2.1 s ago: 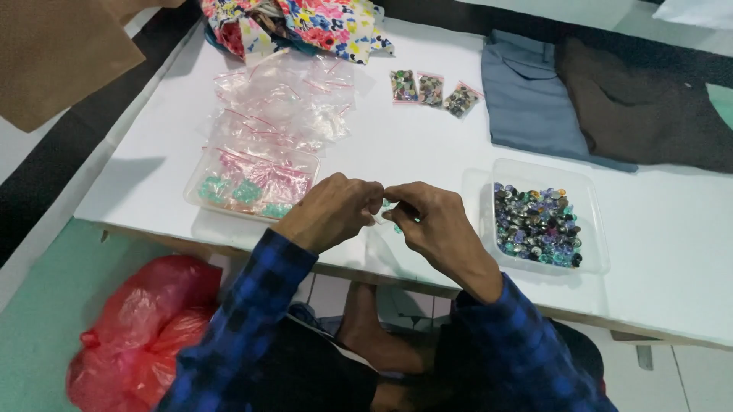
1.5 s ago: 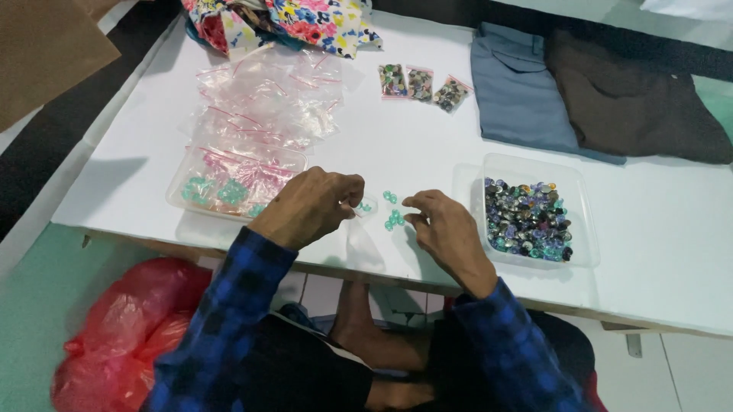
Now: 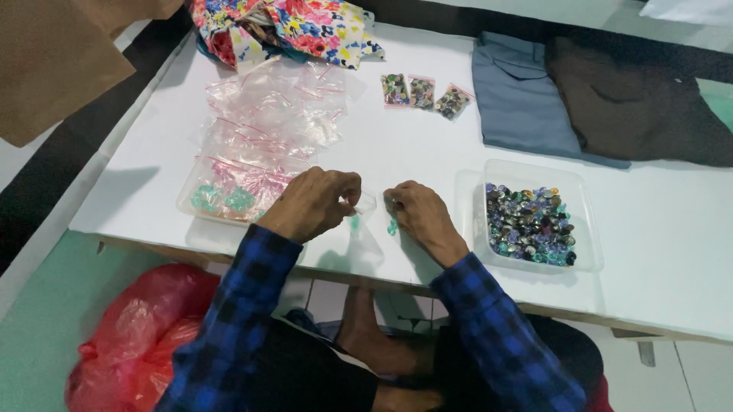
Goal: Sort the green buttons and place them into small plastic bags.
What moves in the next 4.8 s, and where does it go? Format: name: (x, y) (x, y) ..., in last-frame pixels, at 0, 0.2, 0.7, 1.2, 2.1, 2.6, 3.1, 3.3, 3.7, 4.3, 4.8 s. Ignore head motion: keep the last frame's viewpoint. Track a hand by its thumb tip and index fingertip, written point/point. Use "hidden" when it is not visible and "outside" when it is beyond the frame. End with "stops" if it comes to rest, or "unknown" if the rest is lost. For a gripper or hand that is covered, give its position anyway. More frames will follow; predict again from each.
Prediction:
small clear zip bag: (359, 214) (358, 211) (367, 216) (362, 212) (360, 209) (370, 213) (382, 216) (386, 220) (387, 224) (387, 212) (262, 187)
bunch of green buttons: (393, 224) (393, 224) (393, 224) (390, 226) (388, 226) (379, 194) (375, 232) (378, 235) (383, 236) (379, 229) (248, 205)
left hand: (346, 207)/(354, 204) (345, 206)/(351, 204) (357, 206)/(362, 204) (349, 206)/(354, 203) (350, 202)/(356, 199) (360, 207)/(366, 204) (395, 215)/(381, 168) (397, 216)/(382, 185) (390, 200)/(380, 203) (384, 215)/(372, 196) (252, 173)/(228, 143)
right hand: (396, 202)/(388, 196) (397, 195)/(389, 188) (378, 195)/(369, 170) (409, 229)/(391, 216) (392, 230)/(388, 215) (388, 197)/(376, 181) (392, 216)/(401, 167) (400, 218)/(400, 167) (400, 208)/(392, 191) (393, 203)/(391, 195) (271, 166)/(274, 168)

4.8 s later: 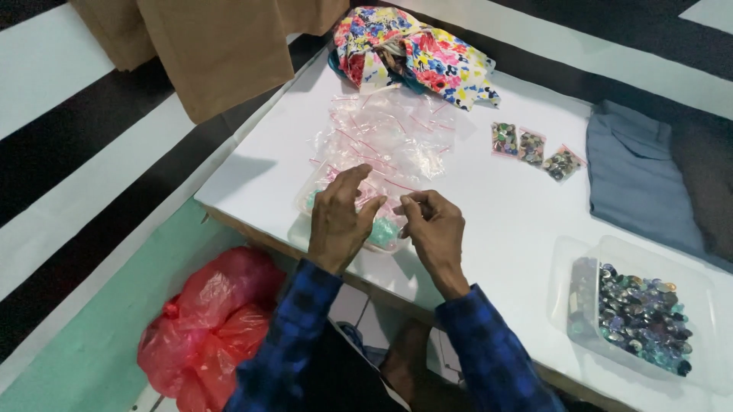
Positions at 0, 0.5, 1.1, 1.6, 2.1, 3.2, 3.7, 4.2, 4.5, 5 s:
left hand: (384, 200)/(372, 168) (399, 230)/(385, 225) (408, 260)/(392, 227) (408, 263)/(393, 236) (406, 267)/(393, 235) (416, 266)/(405, 236) (416, 264)/(405, 235) (491, 277)/(491, 267) (619, 306)/(638, 307) (613, 299)/(611, 299)
right hand: (405, 198)/(403, 199) (396, 215)/(392, 189) (399, 225)/(387, 208) (394, 234)/(386, 212) (397, 233)/(384, 210) (402, 234)/(393, 213) (406, 234)/(398, 209) (526, 271)/(533, 249) (672, 310)/(649, 294) (632, 312)/(627, 305)

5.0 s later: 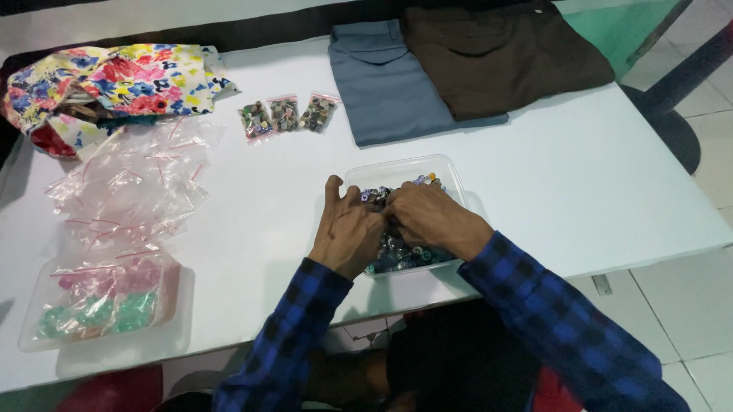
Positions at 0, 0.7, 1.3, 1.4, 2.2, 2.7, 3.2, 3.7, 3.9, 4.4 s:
left hand: (367, 228)/(375, 226) (372, 218)/(387, 203) (369, 222)/(384, 195) (369, 219)/(383, 195) (361, 221)/(372, 208) (364, 226)/(370, 198) (385, 207)/(392, 208) (357, 195)/(358, 189) (359, 201)/(366, 195) (363, 203)/(368, 200)
right hand: (399, 224)/(397, 219) (406, 195)/(403, 194) (398, 208)/(391, 202) (406, 209)/(397, 203) (408, 203)/(404, 203) (411, 225)/(401, 219) (424, 209)/(411, 195) (399, 209)/(390, 208) (416, 192)/(403, 192) (402, 198)/(403, 192)

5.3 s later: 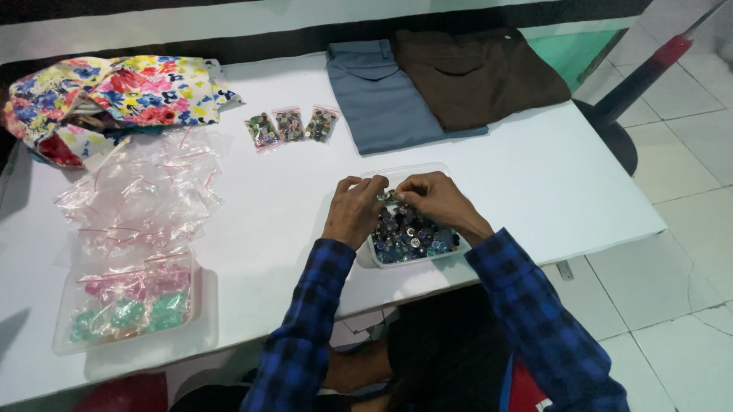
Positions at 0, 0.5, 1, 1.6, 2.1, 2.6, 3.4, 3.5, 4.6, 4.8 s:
bunch of green buttons: hidden (342, 227) (292, 267) (303, 267) (301, 268) (291, 272) stops
left hand: (378, 202)/(385, 189) (341, 235)/(334, 224) (289, 277)/(281, 264) (289, 278)/(284, 262) (291, 279)/(284, 261) (291, 280)/(280, 260) (382, 220)/(391, 214) (382, 221)/(395, 215) (381, 213)/(391, 203) (379, 215)/(389, 202)
right hand: (400, 195)/(393, 193) (342, 235)/(339, 224) (294, 276)/(287, 269) (290, 277)/(283, 261) (293, 275)/(285, 261) (294, 279)/(284, 263) (414, 204)/(411, 199) (418, 199)/(410, 198) (404, 203)/(398, 203) (414, 195)/(409, 197)

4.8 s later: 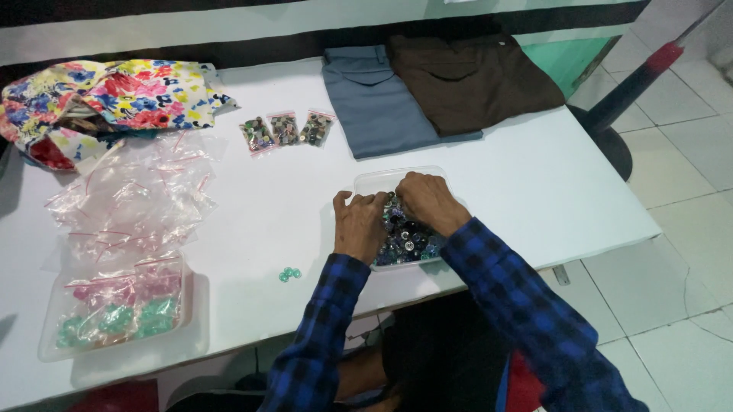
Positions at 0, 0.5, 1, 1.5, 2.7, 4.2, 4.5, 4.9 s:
left hand: (374, 218)/(384, 205) (371, 209)/(381, 195) (387, 210)/(387, 200) (382, 210)/(385, 204) (381, 207)/(383, 205) (281, 292)/(273, 280) (282, 295)/(272, 280) (284, 293)/(270, 274)
right hand: (408, 197)/(404, 199) (410, 200)/(404, 199) (389, 204)/(385, 204) (399, 196)/(403, 198) (383, 203)/(378, 199) (290, 289)/(284, 272) (291, 289)/(282, 272) (289, 287)/(282, 266)

